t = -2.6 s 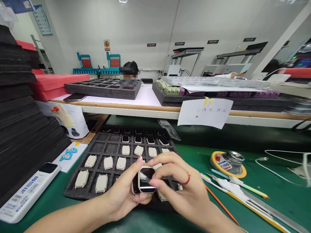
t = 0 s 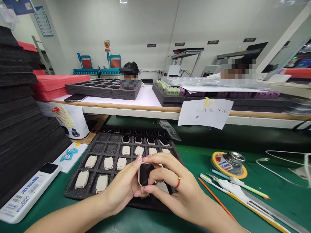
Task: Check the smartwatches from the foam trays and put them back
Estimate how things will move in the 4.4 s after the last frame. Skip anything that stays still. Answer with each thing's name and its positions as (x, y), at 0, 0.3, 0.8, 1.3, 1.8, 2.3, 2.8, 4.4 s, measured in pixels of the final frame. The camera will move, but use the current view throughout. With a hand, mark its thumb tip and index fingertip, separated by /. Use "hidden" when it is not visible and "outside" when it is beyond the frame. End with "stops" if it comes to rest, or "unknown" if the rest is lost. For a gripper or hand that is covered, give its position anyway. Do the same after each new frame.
beige smartwatch: (147, 175) (148, 179) (148, 180) (148, 181) (147, 184) (153, 170) (141, 166) hidden
left hand: (145, 155)/(153, 170) (145, 157)/(161, 174) (142, 157)/(159, 173) (144, 159)/(154, 173) (142, 155)/(152, 172) (136, 153)/(139, 159) (141, 211)/(143, 217) (138, 211)/(139, 206)
right hand: (147, 184)/(150, 186) (175, 158)/(176, 166) (169, 177)/(164, 178) (146, 199)/(146, 169) (149, 193)/(144, 166) (155, 179)/(148, 160) (145, 171)/(137, 162) (109, 141)/(109, 133)

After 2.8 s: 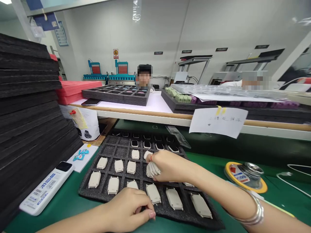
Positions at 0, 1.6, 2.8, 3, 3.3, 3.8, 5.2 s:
beige smartwatch: hidden hidden hidden hidden hidden (177, 145) (183, 183)
beige smartwatch: hidden hidden hidden hidden hidden (173, 144) (175, 181)
beige smartwatch: hidden hidden hidden hidden hidden (168, 143) (166, 179)
beige smartwatch: hidden hidden hidden hidden hidden (164, 143) (158, 177)
left hand: (155, 213)/(156, 221) (149, 215)/(150, 210) (150, 215)/(148, 215) (150, 214)/(148, 216) (153, 212)/(149, 216) (151, 178)/(153, 181) (184, 206)/(181, 174)
right hand: (157, 175)/(148, 165) (119, 143)/(119, 136) (158, 143)/(157, 140) (161, 143)/(159, 139) (169, 145)/(168, 142) (166, 149)/(166, 140) (160, 203)/(170, 140)

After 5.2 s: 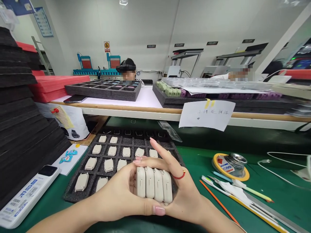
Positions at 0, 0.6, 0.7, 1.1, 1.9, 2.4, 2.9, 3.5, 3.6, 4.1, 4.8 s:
beige smartwatch: (167, 186) (167, 192) (167, 192) (160, 188) (164, 186) (168, 187) (169, 184) (162, 182) (157, 177) (160, 188) (161, 187)
beige smartwatch: (158, 185) (158, 190) (158, 189) (151, 184) (156, 187) (159, 183) (159, 182) (154, 179) (150, 175) (155, 185) (155, 186)
beige smartwatch: (150, 183) (149, 189) (149, 185) (143, 182) (148, 189) (151, 180) (151, 179) (146, 177) (144, 174) (150, 184) (150, 183)
beige smartwatch: (141, 182) (141, 190) (141, 183) (135, 182) (140, 196) (142, 180) (141, 180) (138, 176) (137, 172) (144, 182) (144, 182)
white cleaning cloth: (236, 192) (236, 192) (236, 192) (236, 192) (236, 192) (236, 192) (236, 192) (236, 192) (236, 192) (231, 184) (241, 158)
left hand: (168, 212)/(167, 175) (153, 179)/(163, 170) (158, 192)/(163, 170) (169, 210)/(165, 171) (164, 207)/(164, 165) (164, 195)/(162, 168) (163, 193)/(162, 165) (170, 203)/(156, 166) (169, 194)/(155, 166) (166, 197)/(157, 178) (165, 201)/(156, 179)
right hand: (143, 210)/(153, 141) (144, 192)/(152, 149) (143, 195)/(151, 149) (142, 214)/(148, 160) (138, 209)/(146, 142) (143, 196)/(157, 140) (144, 193)/(157, 137) (139, 190)/(151, 137) (141, 191)/(150, 140) (223, 180)/(220, 180) (238, 156)/(239, 160)

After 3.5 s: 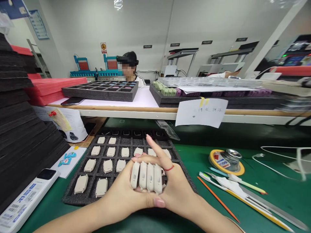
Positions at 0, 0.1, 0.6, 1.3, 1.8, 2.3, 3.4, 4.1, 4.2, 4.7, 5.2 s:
beige smartwatch: (158, 179) (154, 175) (158, 186) (159, 185) hidden hidden (158, 186) (165, 184) (160, 186) (166, 187) (164, 188)
beige smartwatch: (151, 177) (147, 174) (153, 183) (153, 184) hidden hidden (153, 184) (158, 182) (152, 184) (158, 185) (155, 187)
beige smartwatch: (143, 175) (141, 172) (148, 182) (148, 182) hidden hidden (148, 183) (150, 182) (144, 182) (150, 183) (147, 182)
beige smartwatch: (135, 175) (134, 171) (142, 181) (143, 181) (144, 183) (144, 181) (143, 182) (143, 180) (137, 182) (141, 180) (139, 180)
white cleaning cloth: (230, 185) (230, 185) (226, 179) (234, 153) (200, 166) (151, 185) (200, 168) (209, 194) stops
left hand: (166, 199)/(153, 165) (165, 191)/(152, 165) (164, 195)/(155, 176) (163, 199)/(154, 178) (163, 201)/(153, 180) (164, 198)/(152, 181) (165, 198)/(154, 180) (174, 199)/(157, 165) (171, 203)/(155, 164) (146, 179)/(154, 158) (153, 179)/(155, 160)
right hand: (137, 189)/(147, 136) (139, 190)/(146, 140) (219, 176)/(215, 175) (231, 152)/(233, 155) (149, 189)/(148, 192) (150, 184)/(149, 186) (195, 162)/(195, 165) (152, 200)/(149, 151) (141, 197)/(143, 150) (139, 198)/(152, 146) (140, 196)/(150, 147)

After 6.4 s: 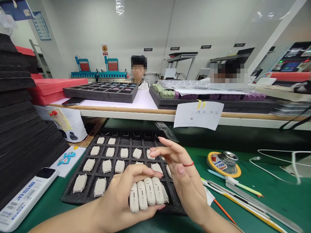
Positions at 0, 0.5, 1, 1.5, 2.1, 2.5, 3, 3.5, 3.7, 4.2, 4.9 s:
beige smartwatch: (158, 191) (159, 193) (166, 186) (148, 172) (147, 182) (146, 181) (146, 179) (148, 178) (145, 179) (150, 168) hidden
beige smartwatch: (150, 192) (151, 194) (157, 185) (140, 175) (136, 180) (135, 180) (135, 180) (136, 177) (133, 179) (129, 160) (141, 175)
beige smartwatch: (142, 195) (143, 198) (149, 184) (134, 175) (131, 180) (130, 179) (130, 179) (128, 173) (127, 170) (126, 166) (133, 177)
beige smartwatch: (134, 197) (135, 201) (141, 184) (129, 172) (127, 178) (126, 178) (126, 178) hidden hidden hidden (128, 180)
left hand: (159, 207)/(154, 174) (155, 204)/(156, 176) (162, 216)/(142, 149) (144, 163)/(155, 169) (136, 168)/(153, 170) (134, 166)/(153, 170) (135, 167)/(148, 168) (139, 162)/(150, 171) (135, 161)/(153, 171) (130, 150)/(134, 153) (137, 155)/(144, 173)
right hand: (177, 164)/(163, 141) (155, 195)/(139, 150) (140, 203)/(154, 140) (145, 187)/(142, 160) (160, 180)/(160, 160) (154, 191)/(155, 158) (162, 204)/(144, 198) (142, 194)/(144, 163) (143, 196)/(146, 164) (152, 174)/(149, 164) (145, 182)/(148, 184)

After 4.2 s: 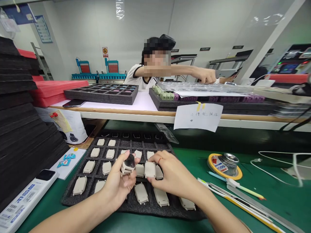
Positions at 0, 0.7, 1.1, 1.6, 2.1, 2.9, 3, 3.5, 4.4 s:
beige smartwatch: (129, 162) (142, 177) (144, 183) (142, 185) (143, 185) (149, 171) (150, 163) hidden hidden
beige smartwatch: (126, 168) (134, 180) (133, 184) (131, 185) (134, 186) (134, 174) (128, 166) (139, 170) (144, 182)
beige smartwatch: hidden (129, 182) (129, 185) (127, 186) hidden hidden hidden (130, 174) (133, 187)
left hand: (131, 152)/(135, 155) (137, 157)/(144, 175) (139, 159)/(153, 176) (137, 160)/(149, 176) (140, 162)/(149, 180) (137, 158)/(139, 163) (132, 154)/(132, 158) (134, 153)/(146, 165) (140, 159)/(150, 176)
right hand: (152, 176)/(150, 166) (145, 184)/(148, 186) (179, 156)/(178, 165) (162, 191)/(149, 192) (139, 206)/(139, 174) (147, 178)/(146, 158) (148, 174)/(147, 158) (145, 190)/(144, 159) (153, 173)/(154, 179)

